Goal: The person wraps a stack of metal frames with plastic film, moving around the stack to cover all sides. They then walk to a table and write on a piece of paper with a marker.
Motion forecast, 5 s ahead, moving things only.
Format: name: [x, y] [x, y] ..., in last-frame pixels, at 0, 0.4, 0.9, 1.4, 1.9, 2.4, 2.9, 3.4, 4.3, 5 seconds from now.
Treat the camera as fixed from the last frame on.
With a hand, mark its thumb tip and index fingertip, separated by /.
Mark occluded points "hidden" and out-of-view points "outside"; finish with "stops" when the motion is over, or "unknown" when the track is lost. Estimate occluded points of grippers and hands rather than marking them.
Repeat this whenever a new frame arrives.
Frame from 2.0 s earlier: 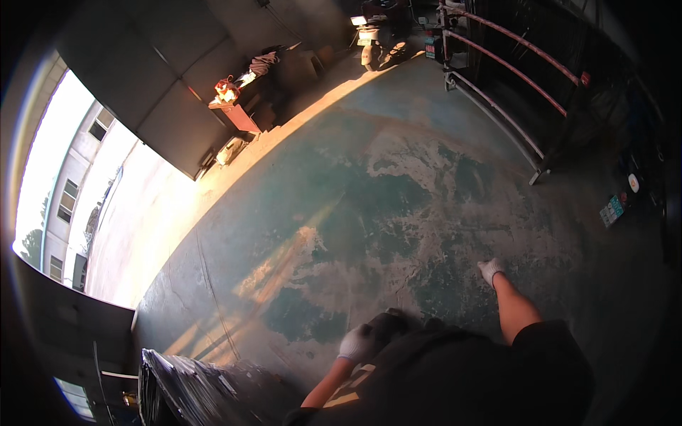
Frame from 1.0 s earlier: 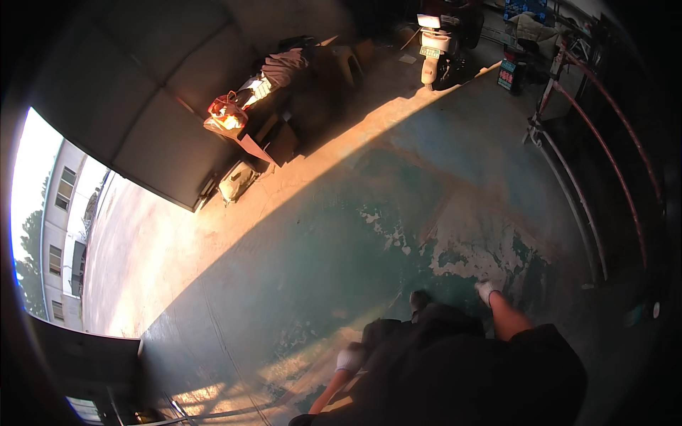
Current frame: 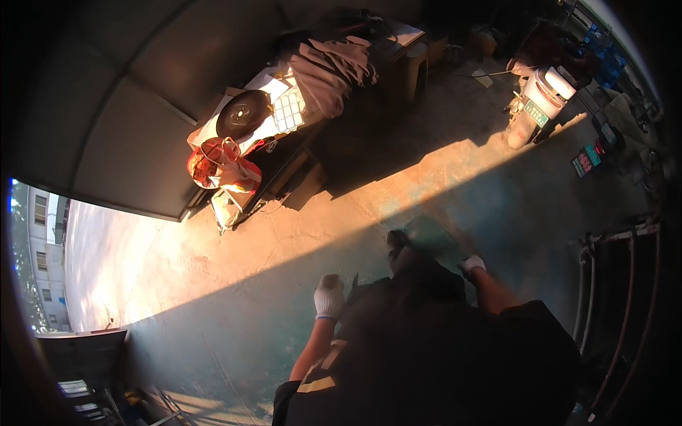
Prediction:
black marker pen: hidden hidden [286, 76] [285, 77] [274, 75] [284, 75] [285, 86] [277, 98] [267, 91] [281, 105]
black marker cap: hidden hidden hidden hidden [272, 73] [280, 76] [281, 89] [278, 102] [263, 95] hidden
left hand: [333, 282]/[330, 277] [314, 198]/[312, 195] [283, 149]/[284, 150] [297, 140]/[296, 142] [275, 110]/[280, 114] [290, 98]/[288, 100] [292, 97]/[297, 106] [284, 111]/[290, 114] [273, 117]/[274, 121] [289, 140]/[291, 145]
right hand: [453, 266]/[458, 266] [354, 110]/[364, 94] [305, 106]/[300, 102] [291, 88]/[293, 86] [274, 75]/[277, 79] [282, 84]/[284, 88] [287, 88]/[289, 90] [273, 93]/[276, 95] [266, 98]/[272, 103] [290, 114]/[292, 106]

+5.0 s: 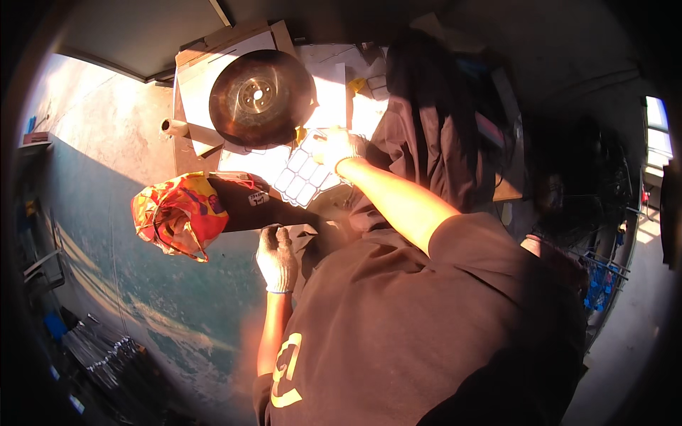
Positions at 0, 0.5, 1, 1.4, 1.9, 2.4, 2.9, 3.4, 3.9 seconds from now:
black marker pen: [322, 137] [392, 112] [380, 138] [417, 138] [407, 144] [414, 144] [391, 115] [398, 115] [355, 139]
full sheet of blue-bordered labels: hidden [349, 116] [336, 129] [330, 118] stops
partly used sheet of blue-bordered labels: hidden hidden hidden [390, 162] [390, 162] [377, 155] [353, 151] [338, 142] [334, 145]
left hand: [284, 229]/[283, 229] [276, 227]/[277, 227] [277, 214]/[277, 216] [285, 213]/[284, 214] [292, 172]/[290, 168] [277, 167]/[269, 161] [270, 188]/[265, 179] [316, 187]/[316, 177] [316, 186]/[317, 172]
right hand: [322, 153]/[335, 136] [374, 121]/[376, 111] [380, 150]/[382, 131] [421, 146]/[425, 139] [403, 148]/[409, 139] [413, 146]/[411, 138] [382, 122]/[381, 111] [385, 113]/[379, 125] [339, 142]/[345, 135]

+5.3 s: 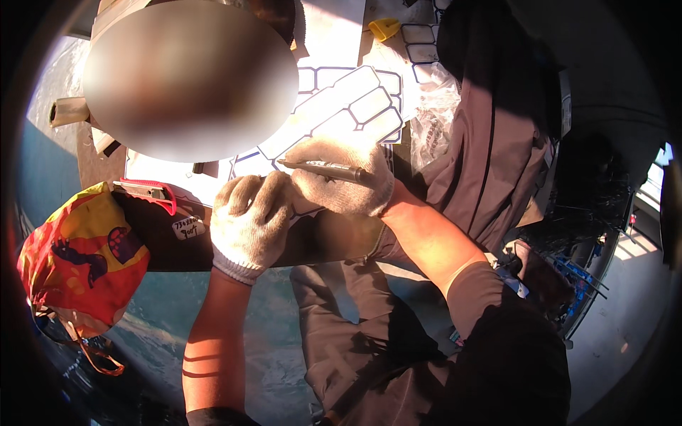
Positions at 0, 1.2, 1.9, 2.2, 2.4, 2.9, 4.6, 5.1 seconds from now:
black marker pen: [323, 168] [328, 165] [335, 163] [330, 164] [329, 164] [337, 163] [344, 161] [348, 157]
right hand: [300, 171]/[294, 157] [306, 169]/[301, 156] [308, 167]/[306, 153] [305, 168]/[302, 153] [304, 167]/[302, 153] [312, 166]/[310, 153] [319, 161]/[319, 150] [322, 156]/[324, 148]

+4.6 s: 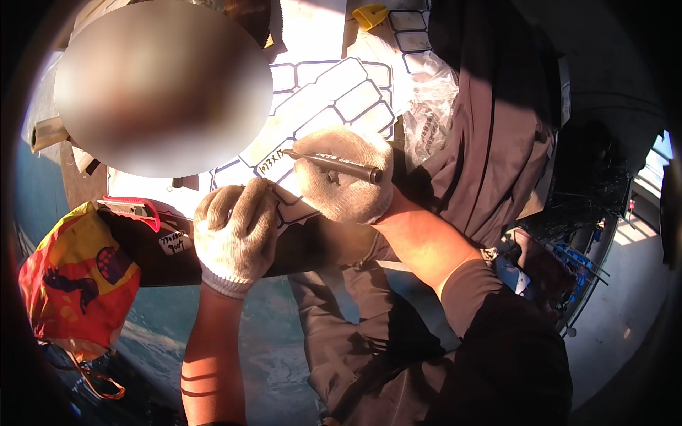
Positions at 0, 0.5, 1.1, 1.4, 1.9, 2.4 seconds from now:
black marker pen: [331, 164] [336, 159] [336, 171] [326, 181] stops
right hand: [304, 165]/[304, 153] [307, 159]/[308, 150] [305, 172]/[305, 161] [298, 181]/[295, 170] stops

